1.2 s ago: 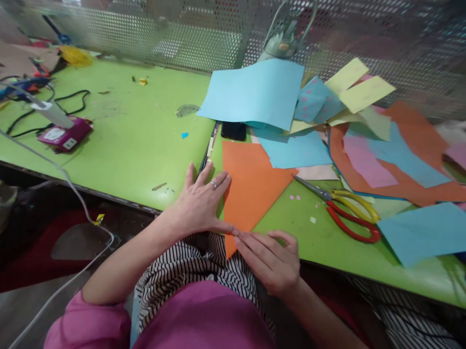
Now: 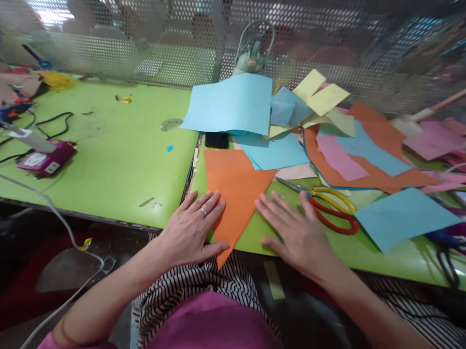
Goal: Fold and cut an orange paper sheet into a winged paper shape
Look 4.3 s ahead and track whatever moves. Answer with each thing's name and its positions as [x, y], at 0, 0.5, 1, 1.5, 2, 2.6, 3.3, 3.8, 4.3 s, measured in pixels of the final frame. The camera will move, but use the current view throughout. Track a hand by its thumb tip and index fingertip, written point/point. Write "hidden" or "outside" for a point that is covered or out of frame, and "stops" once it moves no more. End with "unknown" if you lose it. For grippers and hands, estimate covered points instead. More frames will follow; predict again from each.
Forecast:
orange paper sheet: [233, 196] [234, 194] [234, 192] [233, 192] [235, 195] [229, 193] [218, 191] [230, 222] [399, 92]
left hand: [229, 244]/[225, 201] [222, 230]/[225, 201] [213, 222]/[226, 200] [216, 218]/[226, 201] [220, 224]/[226, 198] [194, 243]/[216, 235] [171, 248]/[190, 243] [178, 302]/[208, 286] [211, 168]/[224, 142]
right hand: [255, 239]/[252, 203] [238, 294]/[228, 274] [233, 245]/[225, 232] [235, 248]/[219, 241] [247, 285]/[230, 276] [305, 207]/[297, 188] [252, 235]/[245, 192] [281, 215]/[271, 234] unknown

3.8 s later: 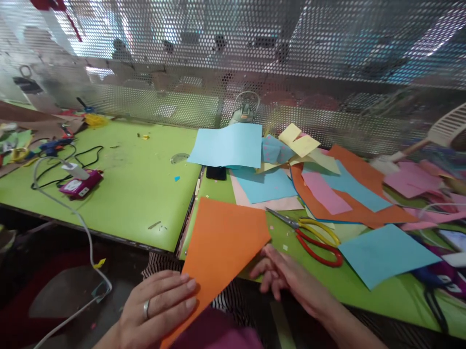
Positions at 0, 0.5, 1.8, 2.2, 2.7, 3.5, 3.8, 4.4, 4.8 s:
orange paper sheet: [220, 247] [299, 174] [250, 269] [235, 261] [233, 235] [229, 234] stops
left hand: [173, 315]/[198, 300] [203, 206]/[216, 183] [201, 252]/[210, 248] [196, 257]/[207, 255] [205, 239]/[197, 247] [203, 237]/[195, 244] [203, 236]/[195, 243] [203, 234]/[194, 242] [203, 251]/[198, 249]
right hand: [263, 243]/[256, 262] [328, 195]/[309, 189] [308, 261]/[288, 251] [285, 274]/[265, 262] [269, 254]/[274, 257] [268, 245]/[277, 257] [267, 239]/[280, 256] [274, 248]/[279, 255] [270, 248]/[276, 253]

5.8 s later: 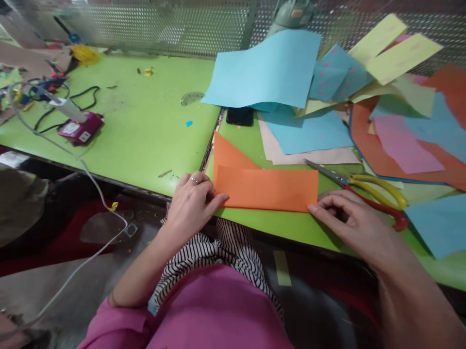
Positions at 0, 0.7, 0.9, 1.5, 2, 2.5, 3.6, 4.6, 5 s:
left hand: [225, 192]/[213, 200] [223, 194]/[214, 193] [221, 200]/[251, 190] [219, 206]/[255, 208] [219, 205]/[253, 208] [219, 205]/[254, 208] [279, 266]/[269, 206] [274, 263]/[262, 206] [273, 264]/[262, 208]
right hand: [309, 204]/[318, 213] [305, 204]/[317, 213] [308, 203]/[319, 213] [314, 206]/[320, 213] [335, 222]/[325, 199] [290, 225]/[278, 208] [285, 224]/[278, 206] [274, 233]/[270, 208] [279, 235]/[276, 206]

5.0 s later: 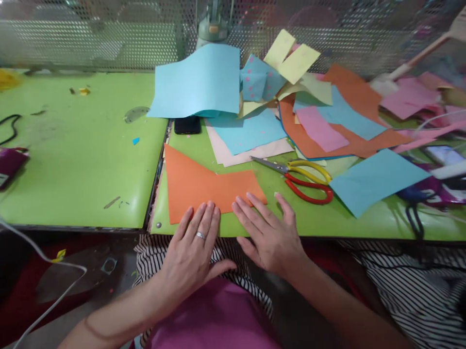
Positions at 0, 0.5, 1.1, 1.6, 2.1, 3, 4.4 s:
orange paper sheet: [208, 189] [208, 190] [205, 189] [207, 190] [203, 211] [224, 192] [230, 195]
left hand: [236, 263]/[218, 211] [236, 261]/[219, 210] [260, 262]/[231, 207] [207, 264]/[181, 211] [161, 238]/[169, 235] [198, 150]/[200, 143] [228, 233]/[228, 202]
right hand: [237, 233]/[229, 206] [276, 221]/[267, 201] [245, 224]/[236, 205] [248, 216]/[236, 201] [250, 228]/[245, 230] [263, 196]/[265, 200] [314, 189]/[307, 166]

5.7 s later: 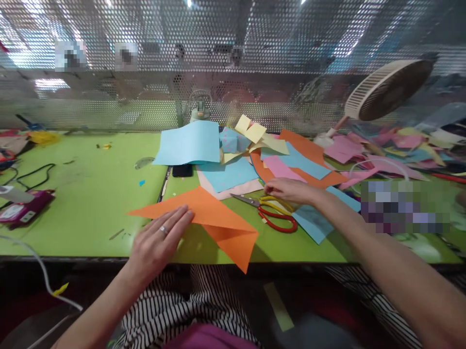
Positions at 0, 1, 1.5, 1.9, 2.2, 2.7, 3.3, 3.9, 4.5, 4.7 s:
orange paper sheet: [208, 218] [196, 233] [213, 228] [235, 248] [253, 264] [252, 272] [231, 276] [220, 227] [188, 221] [188, 221]
small slim craft knife: hidden [256, 174] hidden hidden hidden [259, 239] hidden hidden hidden [232, 283]
left hand: [174, 225]/[191, 212] [209, 268]/[216, 236] [206, 229]/[220, 215] [181, 209]/[169, 167] [220, 233]/[215, 238] [201, 234]/[201, 227] [177, 247]/[181, 255] [207, 205]/[200, 188] [237, 271]/[238, 268] [219, 267]/[220, 272]
right hand: [269, 192]/[267, 195] [260, 184]/[262, 190] [237, 231]/[232, 211] unknown

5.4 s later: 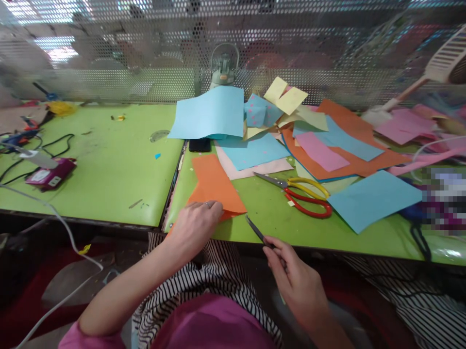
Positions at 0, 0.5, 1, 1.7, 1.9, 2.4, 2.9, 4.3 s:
orange paper sheet: [213, 192] [218, 213] [214, 211] [218, 207] [214, 210] [215, 209] [221, 221] [213, 216]
small slim craft knife: [261, 236] [261, 262] [253, 254] [247, 250] [249, 247] [256, 246] [247, 254] [247, 221]
left hand: [219, 210]/[213, 215] [218, 249]/[225, 244] [239, 244]/[230, 218] [228, 229]/[228, 210] [234, 231]/[231, 205] [234, 233]/[232, 206] [225, 240]/[227, 206] [232, 221]/[224, 188]
right hand: [268, 251]/[262, 238] [267, 272]/[264, 274] [253, 258]/[249, 271] [247, 255]/[240, 279] [251, 255]/[244, 273] [259, 249]/[254, 269] [253, 258]/[246, 278] [252, 221]/[259, 230]

